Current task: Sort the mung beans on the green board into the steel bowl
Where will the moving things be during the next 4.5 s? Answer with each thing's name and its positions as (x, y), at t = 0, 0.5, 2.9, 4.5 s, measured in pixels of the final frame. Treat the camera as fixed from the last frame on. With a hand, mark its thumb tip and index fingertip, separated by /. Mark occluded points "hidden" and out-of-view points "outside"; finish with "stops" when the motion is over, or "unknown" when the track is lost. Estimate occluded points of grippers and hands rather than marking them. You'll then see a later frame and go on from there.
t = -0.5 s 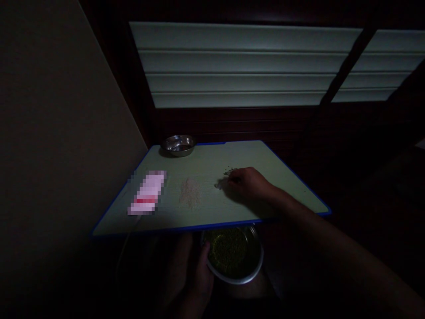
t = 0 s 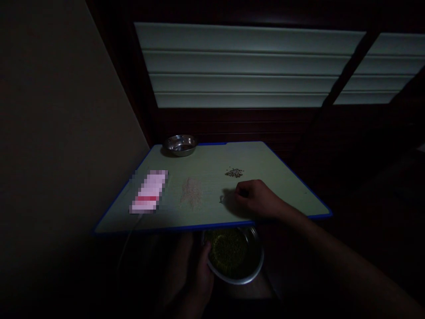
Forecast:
small clear plastic spoon: (226, 198) (219, 190) (229, 184) (238, 169)
right hand: (236, 197)/(238, 201) (228, 190)/(230, 193) (235, 188)/(236, 191) (245, 171)/(243, 171)

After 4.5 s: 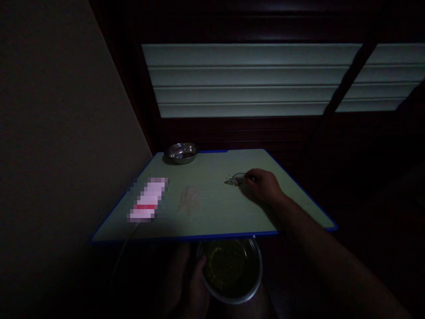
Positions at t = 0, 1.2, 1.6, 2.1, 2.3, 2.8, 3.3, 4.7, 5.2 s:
small clear plastic spoon: (238, 177) (229, 185) (240, 182) (257, 195) (246, 197) (235, 181) (241, 186) (241, 188) (241, 190)
right hand: (246, 179)/(243, 179) (237, 189)/(234, 189) (253, 186)/(252, 187) (260, 198)/(265, 204) (250, 200)/(254, 206) (249, 189)/(251, 187) (249, 186)/(251, 188) (246, 192)/(247, 192) (246, 194)/(248, 194)

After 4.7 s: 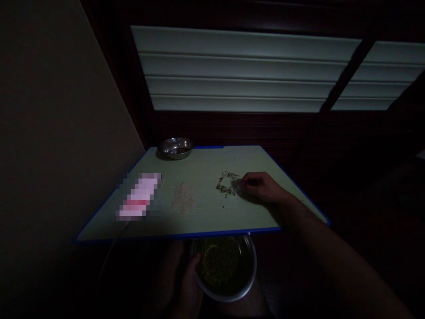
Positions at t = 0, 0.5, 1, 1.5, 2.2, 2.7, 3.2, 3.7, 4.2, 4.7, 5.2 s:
small clear plastic spoon: (236, 184) (236, 186) (235, 184) (234, 185) (232, 187) (230, 187) (229, 186) (232, 196) (219, 200) (211, 221) (226, 193)
left hand: (197, 252)/(186, 233) (197, 251)/(188, 233) (197, 251)/(187, 233) (198, 250)/(197, 237) (198, 249)/(194, 235) (197, 252)/(185, 233) (198, 251)/(184, 231) (195, 253)/(183, 233) (195, 252)/(184, 233) (194, 253)/(194, 237) unknown
right hand: (241, 188)/(242, 189) (241, 191)/(243, 191) (240, 189)/(242, 190) (239, 189)/(240, 190) (235, 194)/(235, 193) (234, 193)/(235, 194) (232, 192)/(231, 192) (237, 194)/(241, 199) (225, 200)/(231, 204) (222, 220)/(223, 225) (235, 195)/(236, 199)

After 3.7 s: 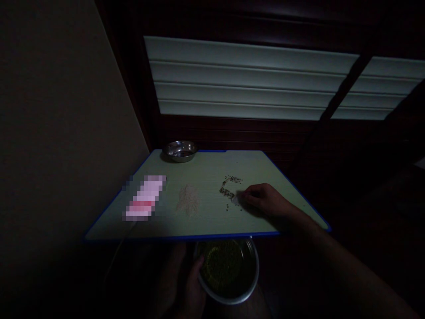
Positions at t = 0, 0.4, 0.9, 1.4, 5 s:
small clear plastic spoon: (235, 199) (223, 203) (216, 224) (230, 196) (235, 199)
left hand: (199, 256)/(186, 236) (198, 254)/(187, 235) (197, 256)/(196, 240) unknown
right hand: (241, 198)/(244, 203) (229, 203)/(235, 207) (226, 223)/(227, 228) (239, 199)/(239, 202) (242, 205)/(241, 208)

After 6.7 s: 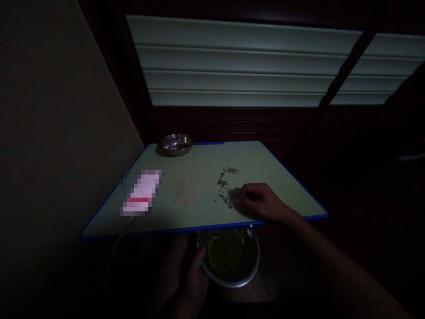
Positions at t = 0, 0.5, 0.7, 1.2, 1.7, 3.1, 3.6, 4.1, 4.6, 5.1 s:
small clear plastic spoon: (234, 194) (228, 209) (225, 215) (228, 204) (226, 202) (231, 195) stops
left hand: (202, 246)/(191, 226) (204, 246)/(195, 227) (204, 243)/(201, 228) (204, 244)/(200, 231) (204, 243)/(201, 229) (204, 244)/(202, 231) stops
right hand: (241, 200)/(241, 204) (237, 210)/(240, 214) (236, 216)/(240, 221) (238, 206)/(240, 211) (236, 202)/(239, 208) (240, 199)/(240, 203) (239, 198)/(240, 202) (237, 201)/(239, 207) stops

